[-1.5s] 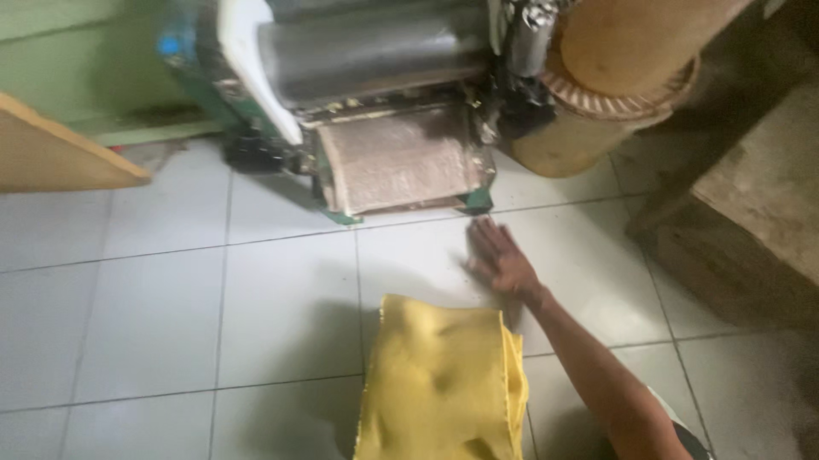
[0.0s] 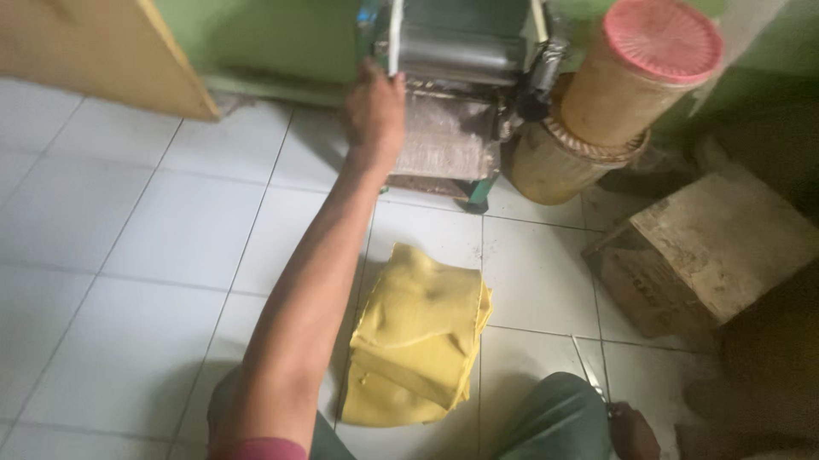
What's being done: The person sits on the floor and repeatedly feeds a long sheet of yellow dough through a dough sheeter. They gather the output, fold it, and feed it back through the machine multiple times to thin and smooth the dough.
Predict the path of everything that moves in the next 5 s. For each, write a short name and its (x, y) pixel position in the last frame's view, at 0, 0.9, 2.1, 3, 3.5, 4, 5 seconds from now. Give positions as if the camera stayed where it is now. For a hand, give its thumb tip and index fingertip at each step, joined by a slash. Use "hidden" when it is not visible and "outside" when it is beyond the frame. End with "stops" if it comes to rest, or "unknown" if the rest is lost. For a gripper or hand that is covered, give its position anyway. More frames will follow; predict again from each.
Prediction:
long yellow dough sheet: (416, 339) (416, 339) (407, 332) (425, 286) (435, 224) (438, 223) (437, 213)
left hand: (401, 72)/(372, 65) (412, 87)/(377, 64) (410, 180)/(396, 150) (448, 130)/(453, 120) unknown
right hand: (598, 404)/(613, 405) (489, 143)/(506, 120) (438, 340)/(428, 310) (492, 167)/(482, 151) (501, 72)/(493, 45) (489, 21)/(495, 20) (515, 371)/(515, 357)

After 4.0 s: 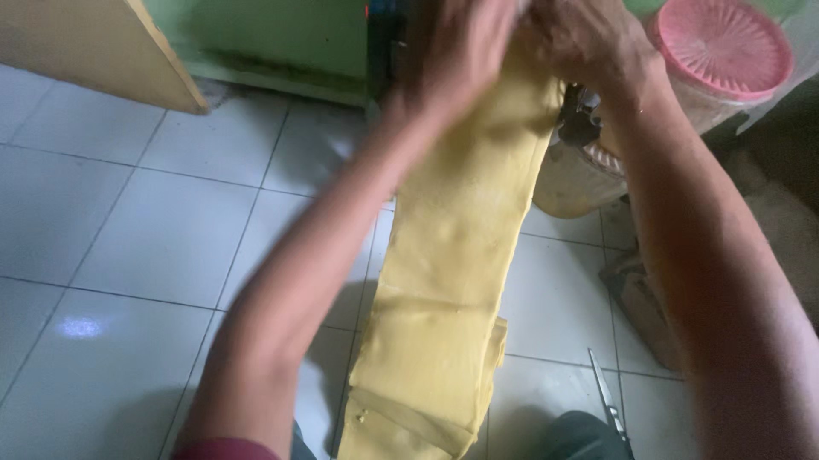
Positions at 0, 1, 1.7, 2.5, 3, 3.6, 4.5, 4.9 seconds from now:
right hand: (526, 18)/(532, 17) (528, 402)/(528, 386) (493, 413)/(500, 395) (484, 411)/(497, 389) (480, 409)/(492, 388) (477, 414)/(487, 394) (512, 369)/(507, 358) (490, 322)/(473, 310)

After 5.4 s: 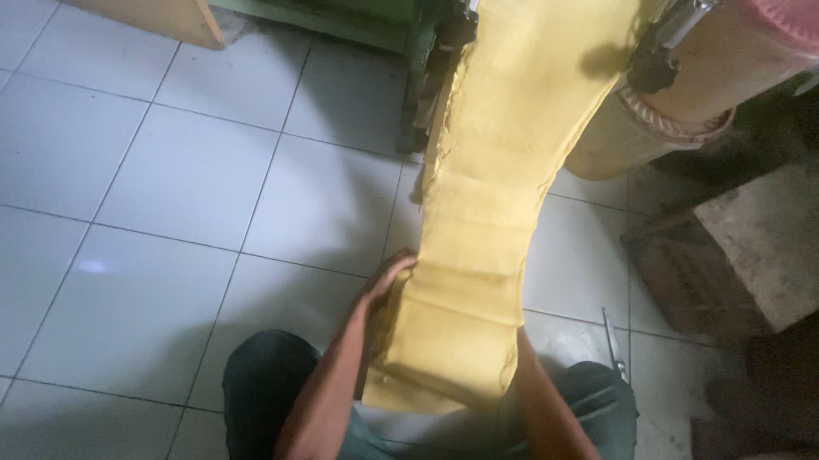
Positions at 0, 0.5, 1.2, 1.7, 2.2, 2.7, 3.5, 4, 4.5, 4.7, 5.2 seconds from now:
long yellow dough sheet: (480, 211) (479, 191) (479, 191) (479, 191) (479, 191) (479, 191) (485, 206) (487, 214) (490, 213) (493, 207) (488, 206)
left hand: (413, 259)/(425, 263) (384, 198)/(384, 182) (378, 260)/(383, 247) (365, 269)/(363, 248) (378, 264)/(375, 242) (409, 275)/(404, 245) (452, 308)/(441, 280) (420, 360)/(418, 335) (431, 388)/(429, 351) (430, 385)/(429, 348) (431, 382)/(426, 345)
right hand: (489, 292)/(477, 280) (488, 307)/(506, 280) (498, 293)/(519, 270) (518, 241)/(524, 227) (485, 256)/(496, 233) (530, 352)/(529, 333) (468, 318)/(487, 283) (451, 372)/(465, 339) (454, 388)/(461, 356) stops

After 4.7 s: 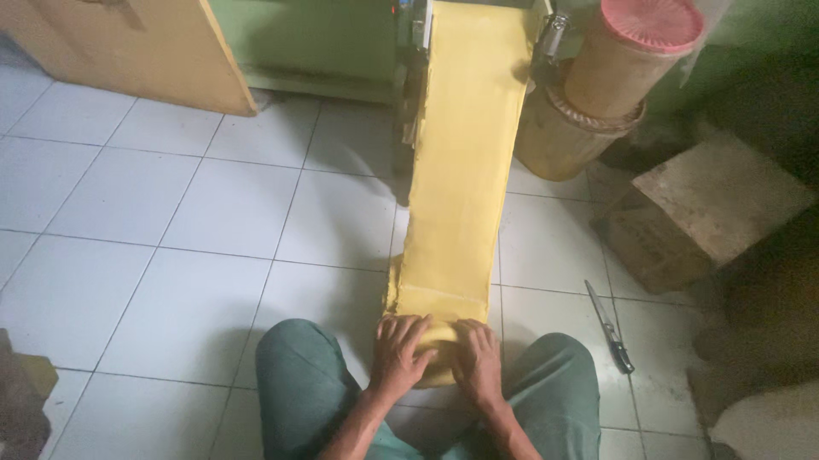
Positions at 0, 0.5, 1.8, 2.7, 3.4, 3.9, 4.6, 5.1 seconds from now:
long yellow dough sheet: (461, 189) (460, 190) (458, 194) (456, 189) (458, 187) (457, 188) (468, 173) (466, 179)
left hand: (434, 352)/(429, 316) (436, 352)/(427, 317) (431, 362)/(436, 330) (437, 359)/(441, 324) (430, 359)/(438, 317) (431, 355)/(434, 312) (429, 340)/(401, 303) (428, 337)/(396, 304)
right hand: (456, 355)/(457, 323) (455, 353)/(457, 321) (455, 364)/(458, 332) (449, 355)/(459, 318) (452, 348)/(462, 320) (455, 344)/(472, 316) (480, 328)/(477, 321) (480, 330)/(478, 319)

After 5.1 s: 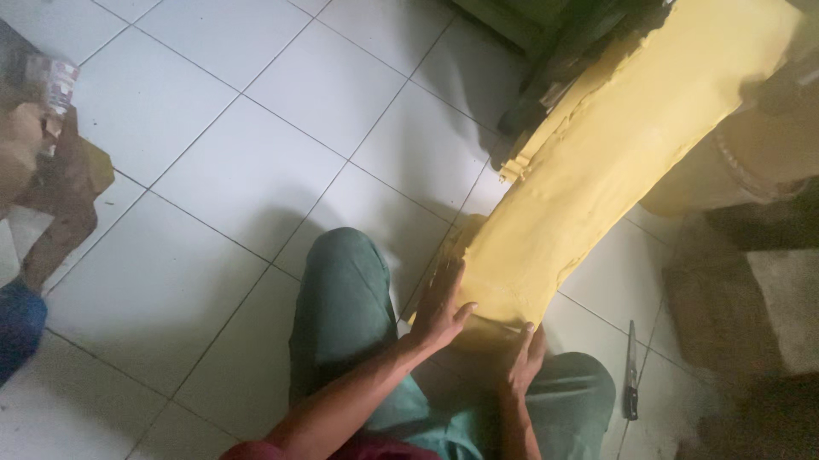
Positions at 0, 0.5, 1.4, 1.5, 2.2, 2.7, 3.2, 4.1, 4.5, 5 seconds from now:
long yellow dough sheet: (589, 172) (559, 192) (532, 241) (530, 240) (536, 227) (519, 218) (514, 224) (539, 210) (547, 203) (534, 209)
left hand: (473, 305)/(458, 261) (408, 222)/(380, 203) (423, 251)/(420, 241) (413, 257)/(411, 248) (427, 263)/(424, 257) (415, 261)/(402, 258) (416, 276)/(409, 286) (420, 274)/(436, 303) (421, 267)/(440, 286) (424, 277)/(421, 276)
right hand: (532, 325)/(528, 313) (546, 337)/(533, 327) (441, 345)/(452, 318) (426, 340)/(439, 310) (464, 337)/(484, 315) (543, 317)/(526, 315) (532, 334)/(530, 328) (524, 353)/(509, 343) (526, 349)/(527, 341) (536, 332)/(537, 329)

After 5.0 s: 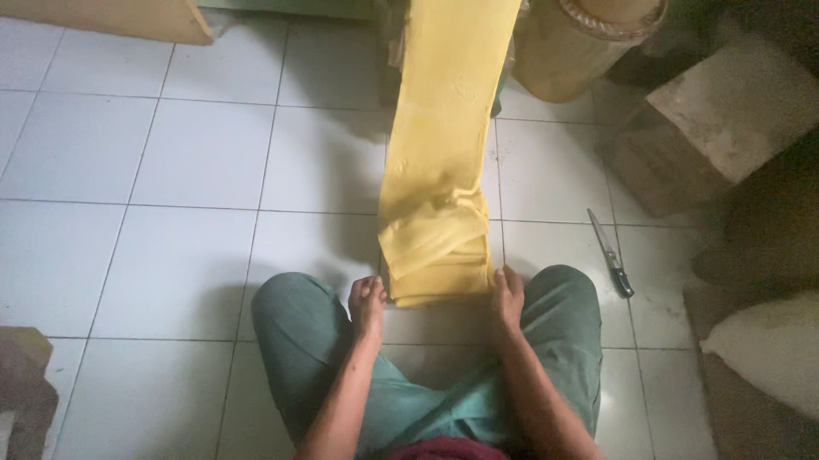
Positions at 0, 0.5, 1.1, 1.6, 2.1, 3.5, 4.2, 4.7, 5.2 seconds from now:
long yellow dough sheet: (442, 160) (441, 158) (446, 169) (453, 182) (433, 180) (492, 116) (456, 169) stops
left hand: (379, 274)/(379, 273) (366, 235)/(376, 233) (384, 225)/(403, 222) (380, 269)/(399, 267) (352, 238)/(326, 223) (471, 270)/(451, 289) (378, 235)/(365, 229) (440, 275)/(427, 249) (414, 234)/(403, 257)
right hand: (501, 266)/(505, 261) (499, 193)/(489, 192) (467, 195)/(455, 191) (478, 236)/(464, 234) (488, 241)/(485, 234) (522, 249)/(508, 247) (514, 228)/(519, 221) (481, 262)/(487, 241) (479, 251)/(484, 246)

